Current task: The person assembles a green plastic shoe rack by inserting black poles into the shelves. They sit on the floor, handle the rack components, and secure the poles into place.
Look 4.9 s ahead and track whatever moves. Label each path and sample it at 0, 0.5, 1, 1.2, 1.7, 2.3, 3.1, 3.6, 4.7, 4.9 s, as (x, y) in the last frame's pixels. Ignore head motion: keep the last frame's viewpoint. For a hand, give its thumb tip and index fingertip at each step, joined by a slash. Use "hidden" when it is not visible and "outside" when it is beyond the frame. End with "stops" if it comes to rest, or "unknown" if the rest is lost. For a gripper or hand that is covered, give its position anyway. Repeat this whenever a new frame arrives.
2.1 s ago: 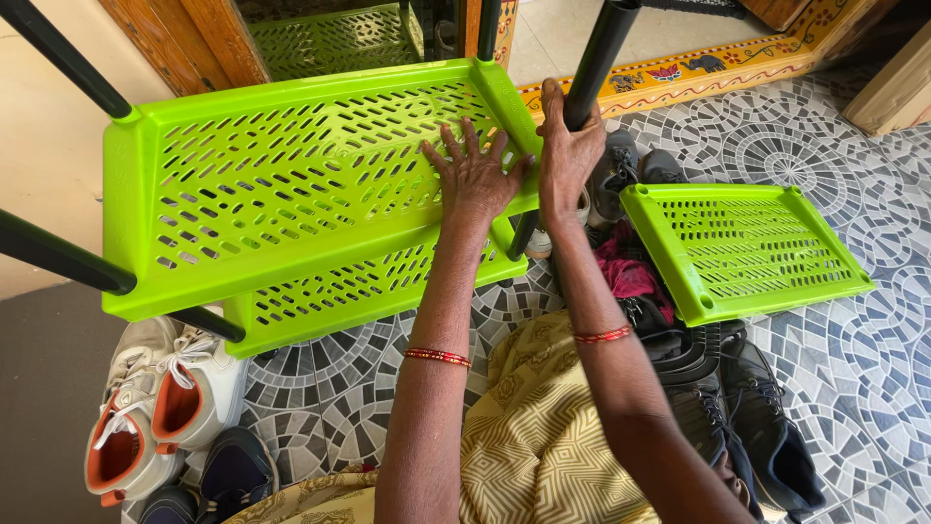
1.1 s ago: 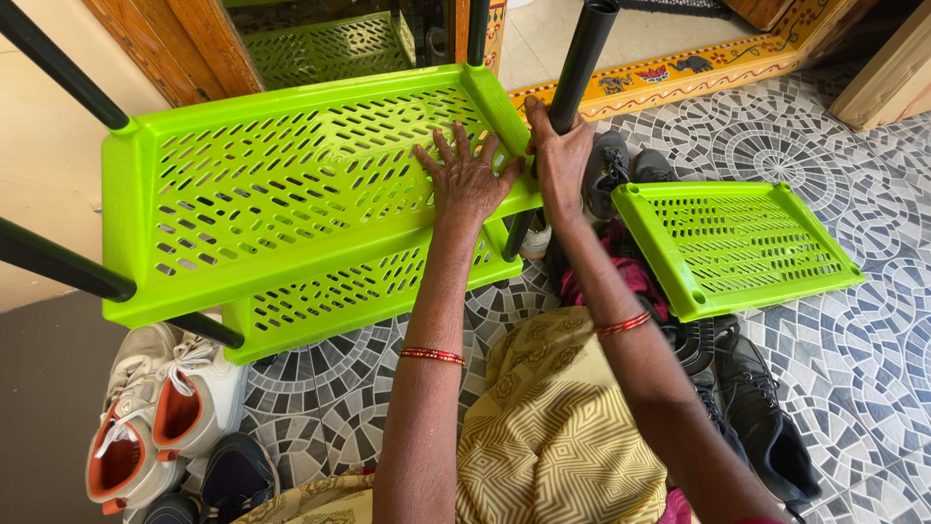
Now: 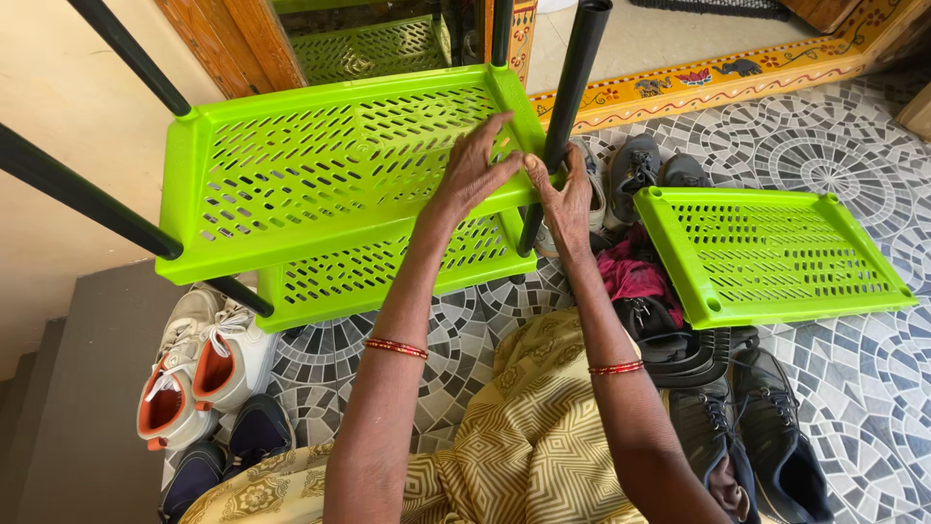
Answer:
left hand: (528, 156)/(510, 115) (620, 68)/(586, 111) (610, 47)/(596, 88) (616, 69)/(579, 108) (525, 160)/(519, 135) (527, 159)/(520, 128) (531, 159)/(523, 130) stops
right hand: (529, 163)/(548, 152) (518, 185)/(540, 168) (512, 184)/(543, 181) (516, 186)/(537, 171) (548, 155)/(577, 124) (532, 123)/(545, 138) (542, 82)/(556, 108) (535, 85)/(546, 110) (527, 117)/(545, 137) (541, 91)/(554, 116)

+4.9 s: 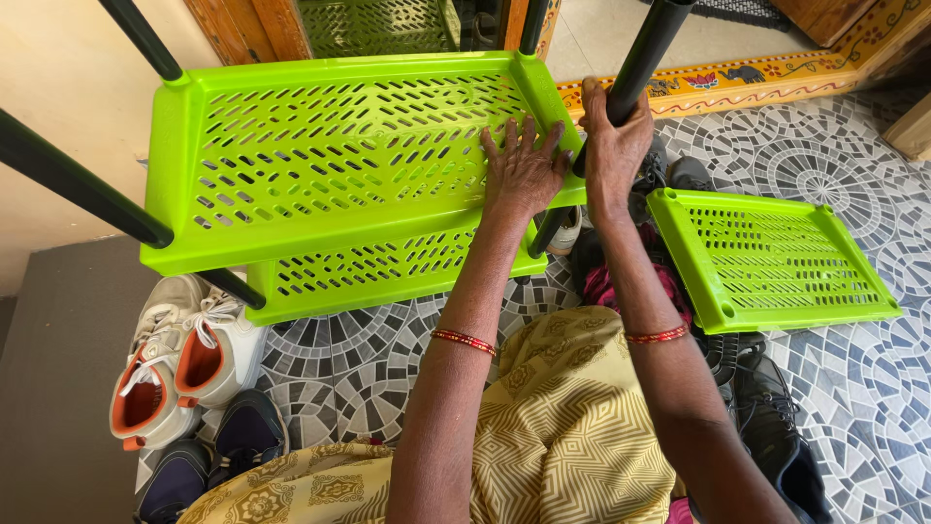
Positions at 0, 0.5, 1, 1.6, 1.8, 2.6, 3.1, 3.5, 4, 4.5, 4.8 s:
right hand: (591, 79)/(600, 105) (582, 85)/(603, 111) (592, 83)/(589, 118) (575, 104)/(595, 125) (574, 101)/(593, 125) (582, 88)/(602, 114) (585, 88)/(589, 115) (581, 90)/(586, 119) (573, 102)/(591, 124) (585, 78)/(583, 106) (576, 95)/(594, 118)

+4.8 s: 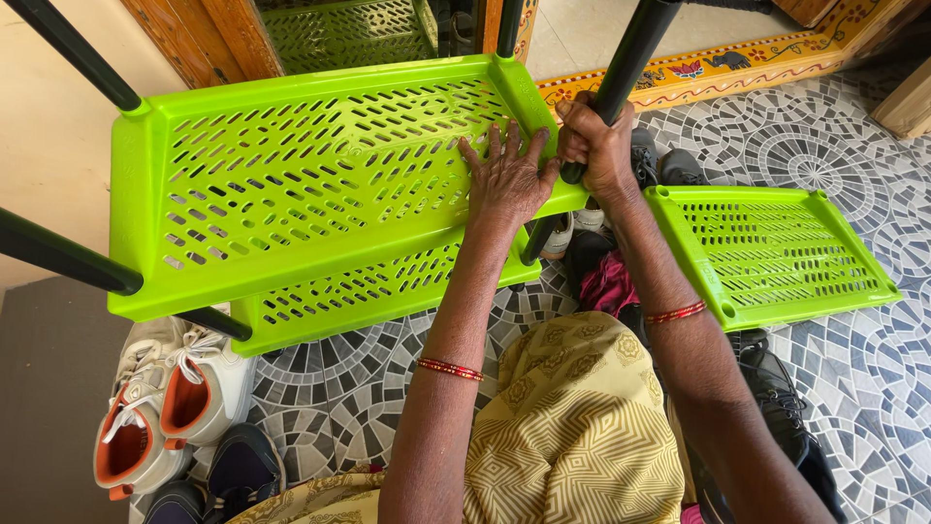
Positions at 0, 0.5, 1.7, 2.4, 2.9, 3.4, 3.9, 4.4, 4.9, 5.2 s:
right hand: (565, 105)/(586, 129) (570, 98)/(577, 127) (575, 86)/(574, 124) (564, 113)/(589, 129) (577, 77)/(574, 117) (565, 109)/(590, 128) (572, 84)/(569, 124) (559, 115)/(586, 136) (574, 79)/(572, 116) (565, 96)/(578, 124)

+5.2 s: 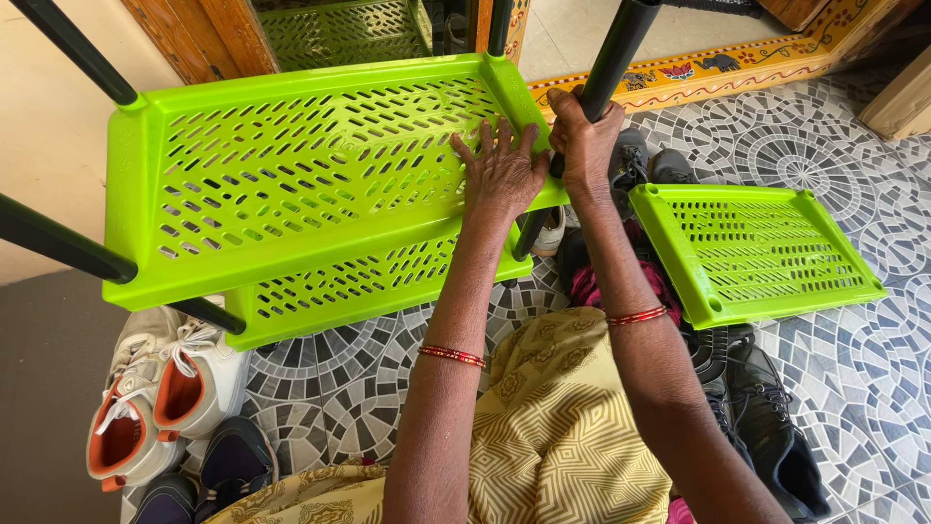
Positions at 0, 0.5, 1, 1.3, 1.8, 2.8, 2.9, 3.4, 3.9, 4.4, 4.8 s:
right hand: (557, 93)/(569, 120) (554, 99)/(560, 126) (550, 109)/(567, 131) (551, 126)/(578, 136) (563, 80)/(565, 120) (555, 83)/(559, 121) (552, 85)/(561, 120) (547, 106)/(569, 124) (556, 76)/(556, 104) (550, 98)/(565, 112) (558, 76)/(555, 113)

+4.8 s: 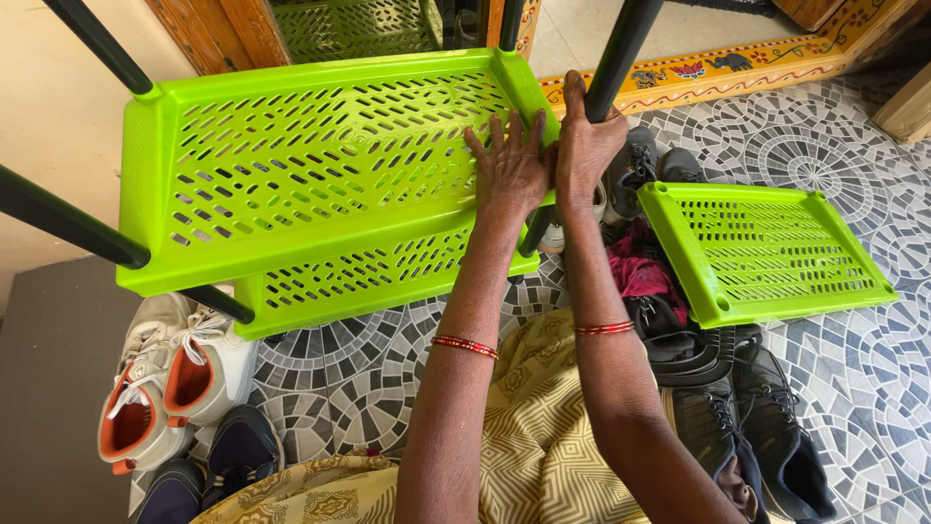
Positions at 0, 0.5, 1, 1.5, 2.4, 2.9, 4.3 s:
right hand: (574, 75)/(569, 112) (562, 114)/(587, 125) (576, 75)/(572, 105) (568, 107)/(593, 114) (565, 100)/(585, 119) (582, 71)/(576, 103) (565, 89)/(568, 121)

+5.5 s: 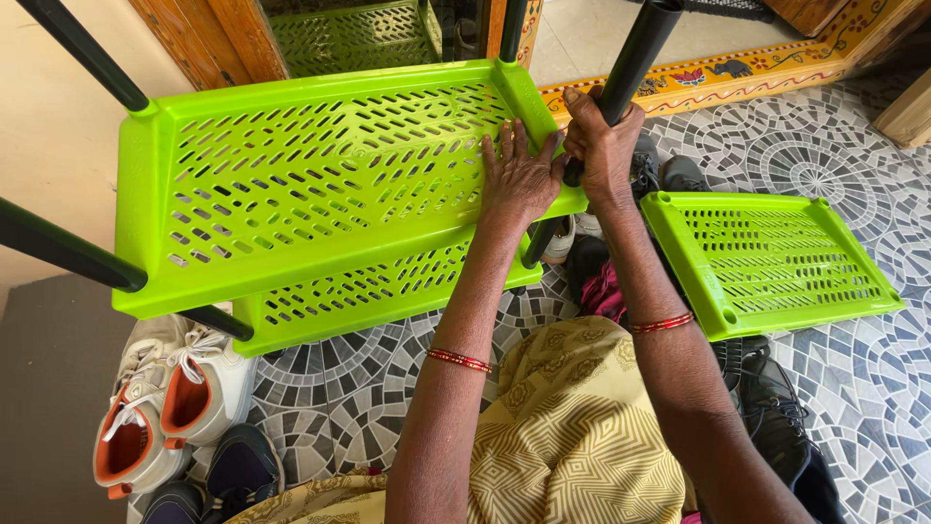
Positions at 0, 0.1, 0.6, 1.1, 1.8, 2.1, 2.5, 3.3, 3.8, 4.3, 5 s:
left hand: (564, 157)/(555, 127) (563, 157)/(555, 126) (564, 154)/(556, 124) (564, 154)/(557, 124) (561, 150)/(553, 125) (559, 152)/(553, 122) (558, 153)/(553, 123) (558, 155)/(551, 122) (562, 151)/(551, 123) (559, 148)/(546, 127) (651, 116)/(615, 136)
right hand: (571, 95)/(587, 122) (570, 96)/(592, 119) (587, 78)/(580, 109) (568, 96)/(586, 117) (570, 90)/(575, 113) (564, 106)/(591, 128) (576, 88)/(580, 116) (563, 108)/(581, 129) (580, 79)/(577, 107) (567, 90)/(578, 116) (539, 175)/(554, 172)

